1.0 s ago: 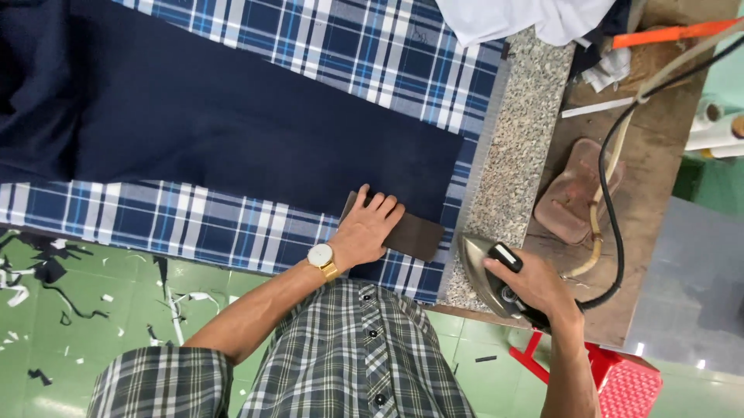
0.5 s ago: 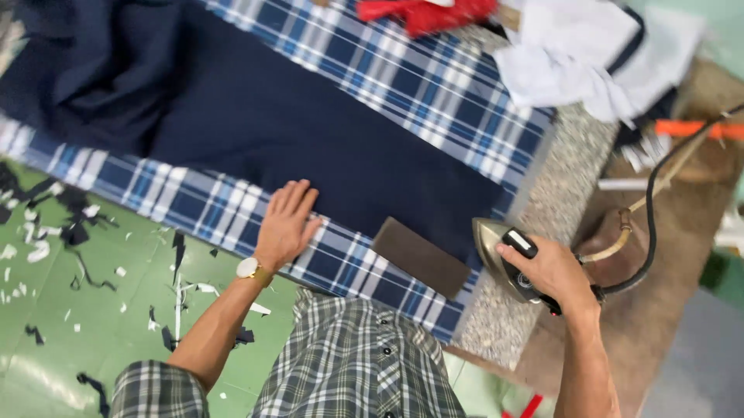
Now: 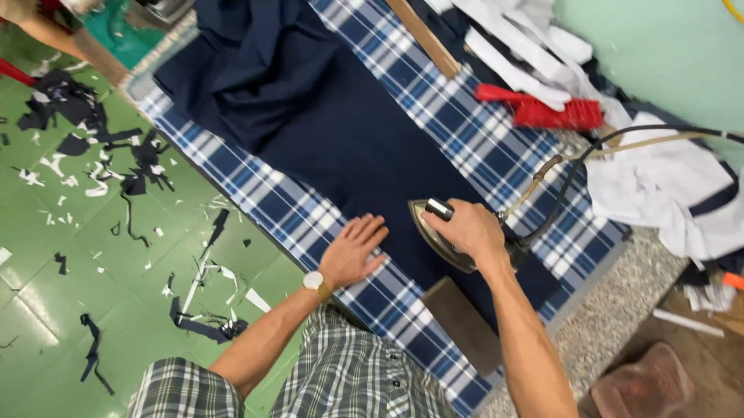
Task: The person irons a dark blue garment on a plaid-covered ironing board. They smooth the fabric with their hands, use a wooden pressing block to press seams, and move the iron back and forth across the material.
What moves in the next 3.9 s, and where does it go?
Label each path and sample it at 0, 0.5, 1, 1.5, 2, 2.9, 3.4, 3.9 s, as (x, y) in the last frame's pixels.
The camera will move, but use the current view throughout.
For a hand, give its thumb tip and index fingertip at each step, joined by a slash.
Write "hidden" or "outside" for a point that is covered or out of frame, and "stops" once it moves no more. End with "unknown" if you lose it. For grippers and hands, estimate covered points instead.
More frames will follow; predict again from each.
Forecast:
steam iron: (448, 236) (397, 177) (368, 151) (482, 254) (552, 332) (574, 392) outside outside
dark brown rectangular pressing block: (463, 325) (463, 325) (463, 325) (463, 325) (461, 321) (494, 292) (469, 217) (390, 111)
left hand: (388, 258)/(389, 230) (385, 253)/(386, 224) (383, 253)/(384, 223) (425, 303)/(435, 267) (447, 332)/(481, 303) (479, 304)/(510, 276) (456, 228)/(483, 199) (375, 120)/(404, 90)
right hand: (422, 219)/(448, 230) (366, 155)/(395, 164) (337, 128)/(367, 138) (455, 244)/(479, 254) (535, 316)/(550, 333) (560, 367)/(569, 397) outside outside

